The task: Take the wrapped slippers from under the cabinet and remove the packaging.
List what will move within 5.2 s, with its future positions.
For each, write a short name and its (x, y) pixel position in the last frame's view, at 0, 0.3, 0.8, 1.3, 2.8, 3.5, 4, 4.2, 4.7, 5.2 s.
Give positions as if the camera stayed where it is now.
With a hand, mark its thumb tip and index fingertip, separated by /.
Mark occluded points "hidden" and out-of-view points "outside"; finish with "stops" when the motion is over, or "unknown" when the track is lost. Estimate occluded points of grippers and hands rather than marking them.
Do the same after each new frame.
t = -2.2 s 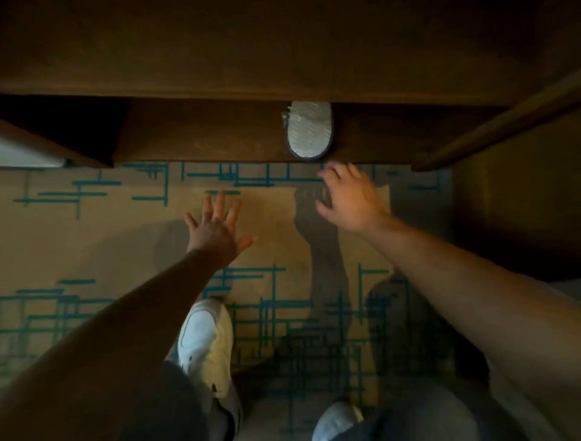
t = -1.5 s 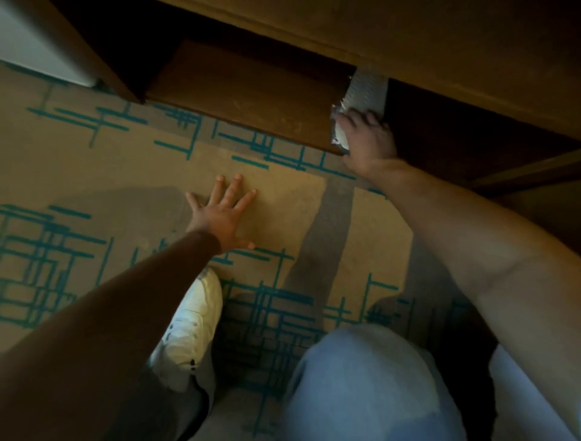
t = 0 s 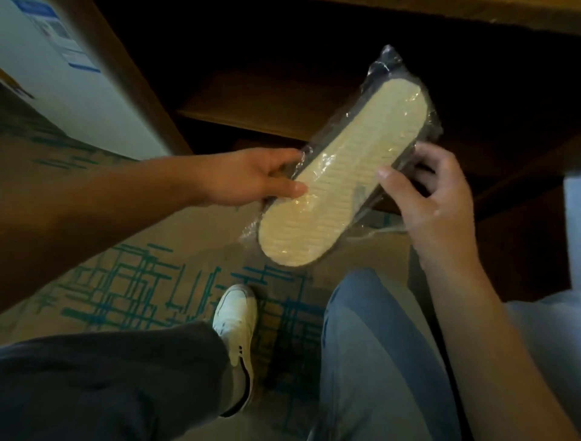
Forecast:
white slipper with gray trim: (343, 171) (317, 190) (296, 211) (294, 187) (317, 176) (305, 184) (306, 178) (306, 176) (307, 171) (296, 209)
white slipper with gray trim: hidden hidden hidden hidden hidden hidden (309, 186) (323, 166) (301, 149) (295, 192)
clear plastic wrapper: (345, 166) (318, 186) (296, 207) (294, 184) (318, 174) (306, 184) (310, 194) (319, 177) (305, 165) (299, 195)
left hand: (305, 189)/(317, 177) (286, 192)/(296, 181) (287, 188)/(303, 176) (262, 160)/(271, 149) (304, 172)/(312, 155) (292, 172)/(291, 144) (291, 169)/(271, 136) (322, 216)/(308, 158) (284, 205)/(286, 154) (273, 233)/(291, 213)
right hand: (385, 167)/(412, 143) (400, 169)/(412, 163) (319, 215)/(320, 192) (323, 212)/(328, 191) (326, 167)/(325, 148) (315, 169)/(344, 149) (330, 172)/(337, 160) (341, 164)/(356, 158) (330, 177)/(341, 159) (344, 161)/(358, 140)

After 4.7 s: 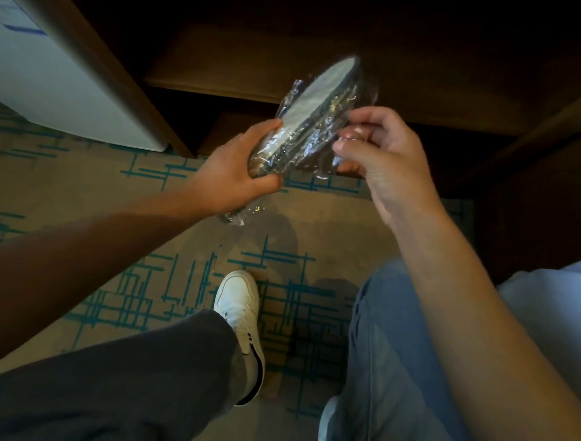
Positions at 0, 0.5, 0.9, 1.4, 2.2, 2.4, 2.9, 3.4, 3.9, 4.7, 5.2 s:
white slipper with gray trim: (307, 138) (298, 184) (293, 198) (277, 190) (294, 212) (299, 207) (313, 218) (288, 234) (331, 215) (302, 193) (295, 177)
white slipper with gray trim: (298, 113) (294, 165) (291, 164) (277, 154) (301, 167) (305, 157) (317, 166) (295, 191) (339, 179) (309, 163) (288, 132)
clear plastic wrapper: (304, 132) (299, 168) (295, 176) (282, 167) (299, 150) (300, 142) (317, 151) (301, 180) (311, 175) (273, 169) (253, 158)
left hand: (282, 181)/(279, 121) (272, 215)/(290, 191) (274, 203)/(278, 188) (272, 190)/(271, 174) (276, 213)/(285, 200) (277, 210)/(286, 196) (282, 218)/(297, 206) (273, 231)/(282, 222) (305, 207)/(318, 183) (280, 188)/(288, 163) (281, 176)/(273, 160)
right hand: (336, 144)/(346, 121) (351, 122)/(366, 96) (352, 128)/(356, 134) (334, 154)/(344, 116) (345, 156)/(335, 116) (397, 110)/(322, 145) (336, 139)/(333, 157) (319, 177)/(310, 155) (333, 156)/(331, 148) (334, 170)/(314, 133) (330, 148)/(343, 119)

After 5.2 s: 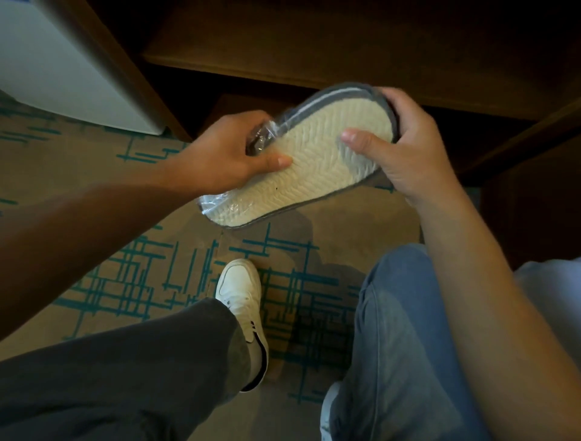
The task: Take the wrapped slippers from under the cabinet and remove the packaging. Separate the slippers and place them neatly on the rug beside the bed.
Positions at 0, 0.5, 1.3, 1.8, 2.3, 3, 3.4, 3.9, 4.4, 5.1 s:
white slipper with gray trim: (304, 162) (325, 133) (343, 145) (295, 106) (121, 95) (214, 121) (155, 113) (34, 96) (129, 140) (392, 154)
white slipper with gray trim: (298, 113) (300, 112) (303, 111) (244, 75) (52, 63) (171, 92) (101, 82) (100, 91) (98, 100) (419, 103)
clear plastic wrapper: (260, 141) (235, 182) (232, 213) (347, 196) (231, 190) (276, 145) (228, 145) (152, 154) (187, 176) (187, 176)
left hand: (289, 161)/(280, 144) (276, 154)/(285, 118) (336, 155)/(340, 147) (279, 100)/(283, 86) (112, 90)/(116, 82) (208, 113)/(208, 104) (142, 107)/(145, 102) (20, 77)/(18, 74) (137, 132)/(132, 125) (401, 141)/(378, 122)
right hand: (343, 131)/(358, 99) (384, 113)/(383, 98) (400, 105)/(392, 88) (327, 144)/(315, 125) (242, 172)/(239, 166) (271, 181)/(266, 168) (235, 167)/(240, 161) (156, 189)/(159, 176) (206, 166)/(201, 159) (439, 134)/(431, 135)

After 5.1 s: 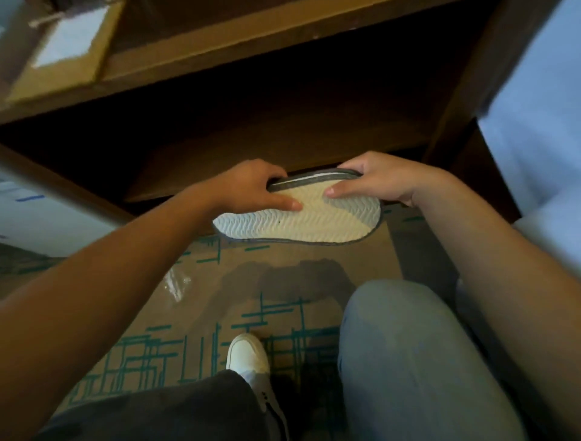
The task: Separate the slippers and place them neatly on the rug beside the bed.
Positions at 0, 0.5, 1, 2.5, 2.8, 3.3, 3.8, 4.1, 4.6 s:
white slipper with gray trim: (301, 215) (356, 219) (334, 225) (378, 289) (379, 337) outside outside outside outside
white slipper with gray trim: (304, 175) (353, 190) (340, 220) (400, 318) (419, 408) outside outside outside outside
left hand: (302, 205)/(288, 194) (310, 199)/(284, 190) (343, 210)/(343, 225) (375, 285)/(369, 270) (384, 323)/(380, 301) (422, 422)/(446, 383) outside outside outside
right hand: (323, 193)/(323, 193) (378, 209)/(372, 208) (347, 230)/(343, 219) (398, 340)/(400, 331) (416, 428)/(416, 422) outside outside outside outside

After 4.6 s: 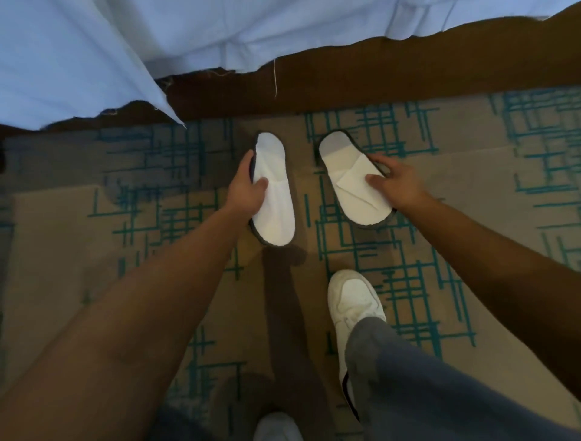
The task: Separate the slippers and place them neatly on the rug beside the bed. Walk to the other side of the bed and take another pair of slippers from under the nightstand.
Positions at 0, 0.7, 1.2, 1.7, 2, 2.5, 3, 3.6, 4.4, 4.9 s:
white slipper with gray trim: (272, 189) (263, 202) (271, 204) (286, 205) stops
white slipper with gray trim: (354, 179) (331, 195) (331, 195) (326, 202) stops
left hand: (263, 177)/(248, 153) (270, 226)/(253, 206) (275, 224)/(248, 201) (282, 225)/(263, 198) (281, 223)/(266, 192) (280, 220)/(268, 195) (274, 188)/(265, 186) unknown
right hand: (369, 178)/(370, 160) (331, 218)/(338, 187) (331, 229)/(344, 197) (329, 237)/(341, 207) (330, 240)/(339, 209) (330, 244)/(339, 212) (349, 185)/(362, 188) unknown

